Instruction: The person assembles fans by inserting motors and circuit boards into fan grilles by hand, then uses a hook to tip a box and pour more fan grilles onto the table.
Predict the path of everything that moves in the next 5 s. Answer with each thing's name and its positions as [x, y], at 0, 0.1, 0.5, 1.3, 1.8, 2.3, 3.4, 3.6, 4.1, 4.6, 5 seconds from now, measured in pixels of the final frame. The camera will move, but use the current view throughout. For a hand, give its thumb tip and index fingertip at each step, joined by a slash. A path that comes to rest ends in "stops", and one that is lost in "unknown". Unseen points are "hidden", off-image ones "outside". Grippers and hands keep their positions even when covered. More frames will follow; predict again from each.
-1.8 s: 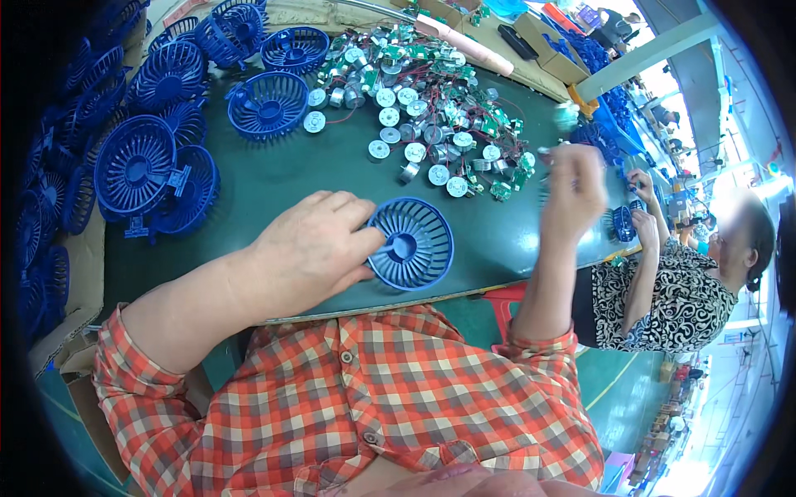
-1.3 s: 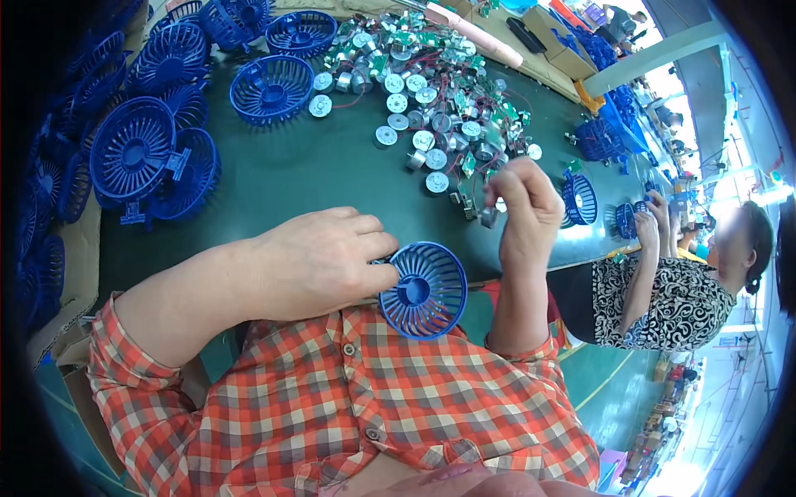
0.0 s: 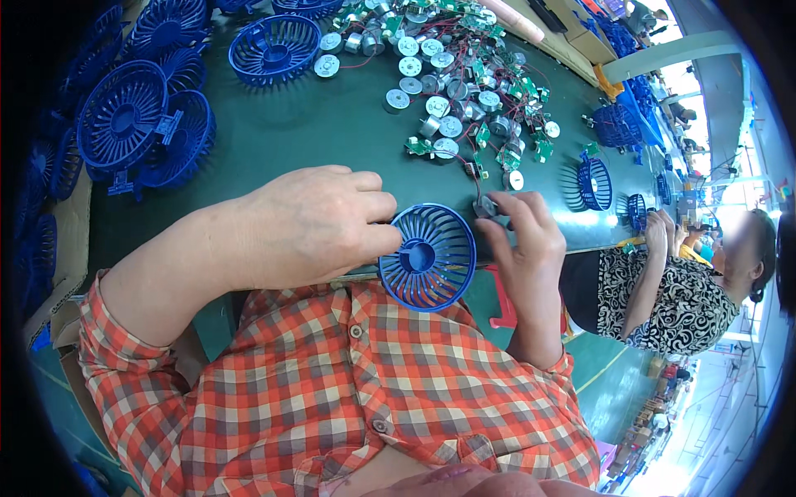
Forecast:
blue fan grille: [425, 257] [425, 256] [430, 245] [428, 256] [431, 251] [428, 244] [575, 180] stops
blue fan grille: [275, 50] [275, 50] [275, 50] [275, 50] [275, 50] [275, 50] [288, 16] [367, 174] [368, 182] [369, 199] [387, 207]
silver motor with wired circuit board: [485, 207] [478, 205] [484, 186] [490, 219] [433, 248] [423, 244] [582, 181] stops
silver motor with wired circuit board: hidden hidden hidden hidden hidden hidden hidden hidden [506, 216] [471, 213] [481, 214]
left hand: [365, 257]/[368, 247] [364, 255]/[367, 245] [365, 245]/[366, 238] [364, 257]/[364, 248] [364, 256]/[371, 243] [360, 243]/[370, 236] [304, 87]/[288, 83] [351, 230]/[354, 221] [349, 210]/[353, 163] [302, 226]/[331, 189] [315, 215]/[339, 197]
right hand: [487, 215]/[495, 199] [476, 216]/[487, 194] [477, 198]/[483, 176] [493, 221]/[496, 205] [437, 265]/[430, 233] [432, 268]/[418, 228] [568, 189]/[582, 175] [544, 186]/[550, 175] [532, 178]/[535, 171] [466, 222]/[477, 205] [469, 214]/[484, 201]

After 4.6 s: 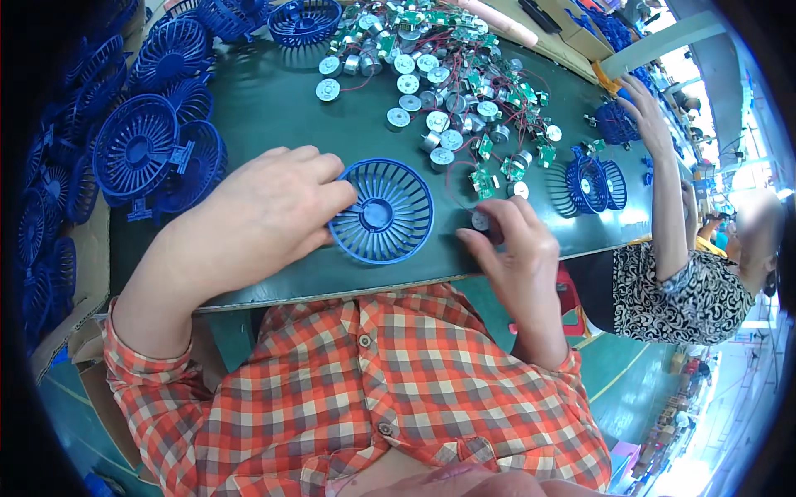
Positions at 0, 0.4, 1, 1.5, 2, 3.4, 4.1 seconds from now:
blue fan grille: [381, 211] [398, 218] [409, 228] [420, 232] [421, 225] [595, 178] hidden
blue fan grille: [136, 145] [136, 145] [136, 145] [136, 145] [136, 145] [151, 124] [100, 158]
silver motor with wired circuit board: [480, 220] [490, 220] [499, 198] [412, 235] [407, 223] hidden hidden
left hand: [319, 238]/[344, 203] [330, 228]/[352, 211] [350, 235]/[354, 223] [360, 242]/[362, 234] [363, 239]/[362, 229] [131, 102]/[140, 82] [142, 147]/[138, 122]
right hand: [475, 228]/[485, 211] [478, 220]/[491, 208] [486, 210]/[496, 188] [420, 252]/[414, 225] [419, 274]/[415, 219] [571, 184]/[579, 163] [595, 114]/[591, 103]

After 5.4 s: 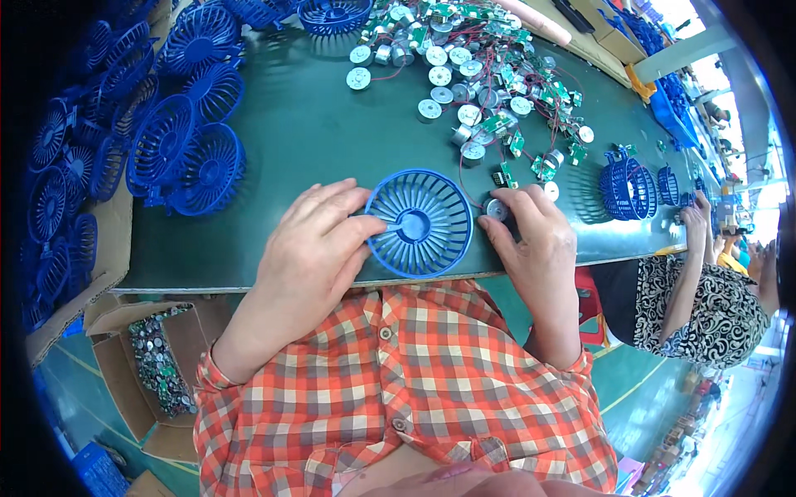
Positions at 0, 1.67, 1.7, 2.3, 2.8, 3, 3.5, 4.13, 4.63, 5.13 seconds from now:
blue fan grille: [418, 224] [415, 225] [420, 226] [601, 159] [646, 185] stops
blue fan grille: [162, 139] [162, 139] [162, 139] [177, 131] [280, 126] [369, 182] [376, 189] [386, 212] [385, 228] [383, 234]
silver motor with wired circuit board: [496, 209] [406, 224] [410, 225] [594, 138] [647, 182] stops
silver motor with wired circuit board: hidden hidden hidden hidden hidden hidden [589, 136] [585, 136] [626, 128] [634, 103]
left hand: [359, 246]/[370, 225] [365, 245]/[369, 229] [366, 246]/[371, 230] [217, 196]/[208, 174] [247, 163]/[251, 157] [352, 246]/[354, 234] [334, 245]/[336, 208] [333, 246]/[349, 211] [330, 254]/[338, 231] [331, 263]/[338, 241]
right hand: [492, 219]/[500, 194] [419, 290]/[408, 231] [420, 293]/[408, 235] [568, 197]/[588, 167] [592, 164]/[600, 148] [556, 129]/[571, 132] [593, 111]/[592, 119] [616, 120]/[613, 127] [659, 88]/[646, 91] [624, 58]/[616, 69]

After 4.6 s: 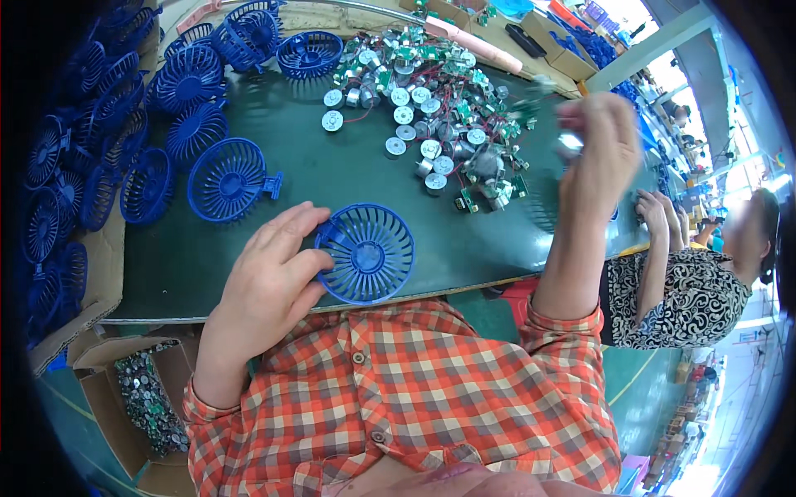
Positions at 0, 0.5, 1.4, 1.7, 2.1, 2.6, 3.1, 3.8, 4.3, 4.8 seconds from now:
blue fan grille: [364, 255] [364, 260] [368, 269] [368, 273] [369, 279] [368, 276] [353, 272] [349, 264] [384, 257] [609, 184]
blue fan grille: [226, 180] [226, 180] [226, 180] [226, 180] [226, 180] [226, 180] [226, 180] [226, 180] [226, 180] [281, 181]
silver motor with wired circuit board: [570, 144] [574, 121] [444, 226] [432, 205] [412, 168] [441, 226] [391, 259] [369, 266] [369, 256] [602, 184]
right hand: [598, 103]/[586, 108] [564, 83]/[557, 94] [430, 231]/[436, 211] [419, 214]/[423, 193] [407, 174]/[405, 154] [439, 235]/[444, 213] [391, 280]/[386, 248] [379, 314]/[364, 257] [384, 305]/[371, 267] [589, 195]/[602, 181]

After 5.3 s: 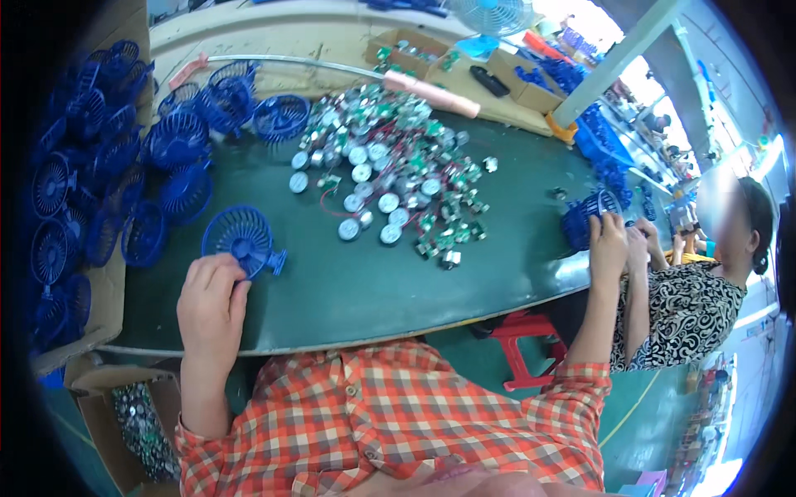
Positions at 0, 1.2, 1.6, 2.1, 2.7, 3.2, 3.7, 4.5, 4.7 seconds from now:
blue fan grille: [238, 242] [284, 273] [289, 275] [319, 340] [315, 335] [311, 331] [302, 316] [304, 316] [317, 311]
silver motor with wired circuit board: [298, 183] [283, 165] [308, 183] [351, 250] [402, 262] [405, 272] [340, 311] [337, 305] [333, 302]
left hand: [238, 285]/[236, 279] [278, 323]/[287, 310] [275, 315]/[270, 293] [291, 345]/[294, 329] [288, 348]/[292, 331] [287, 344]/[287, 328] [288, 335]/[288, 318] [285, 332]/[283, 315] [222, 266]/[216, 244]
right hand: [593, 217]/[601, 212] [283, 173]/[278, 152] [308, 186]/[296, 161] [357, 263]/[335, 242] [392, 277]/[387, 250] [399, 283]/[395, 260] [342, 327]/[323, 302] [349, 367]/[314, 322] [353, 349]/[317, 316]

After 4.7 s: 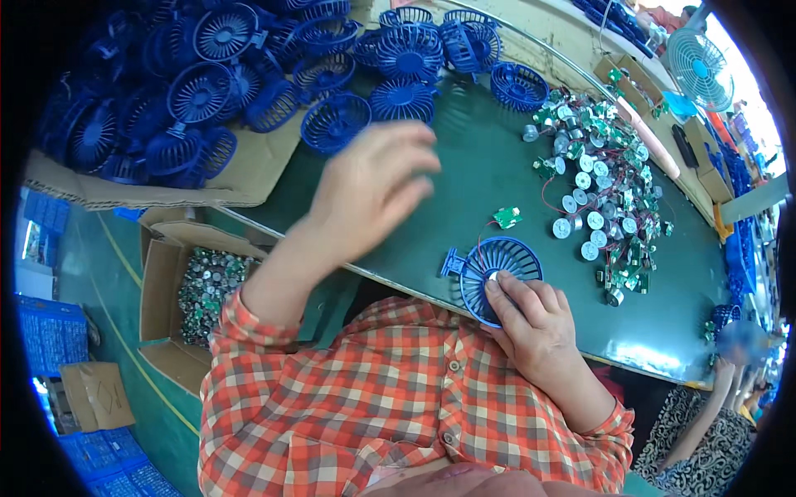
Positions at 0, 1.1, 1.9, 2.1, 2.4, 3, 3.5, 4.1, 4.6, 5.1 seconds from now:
blue fan grille: [501, 282] [681, 304] stops
blue fan grille: [402, 102] [491, 239] [489, 251] [479, 256] [466, 254] [464, 252] [493, 309] [515, 304] [520, 297] [518, 292]
silver motor with wired circuit board: [496, 278] hidden hidden hidden hidden [681, 305] [681, 305] [681, 305] hidden hidden
silver motor with wired circuit board: hidden hidden hidden hidden [681, 307] [576, 225] [570, 286] [576, 287] [518, 301] [518, 294]
left hand: [423, 191]/[431, 168] [454, 254]/[470, 197] [471, 273]/[483, 205] [449, 304]/[486, 237] [424, 292]/[474, 223] [397, 241]/[448, 210] [430, 270]/[457, 248] [467, 274]/[478, 264] [479, 270]/[486, 264] [475, 267]/[483, 262]
right hand: [493, 331]/[489, 285] [652, 269]/[660, 259] [683, 247]/[675, 252] [709, 266]/[704, 271] [716, 283]/[709, 288] [594, 236]/[597, 229] [563, 286]/[573, 270] [569, 296]/[580, 276] [519, 319]/[522, 288] [508, 320]/[522, 283]

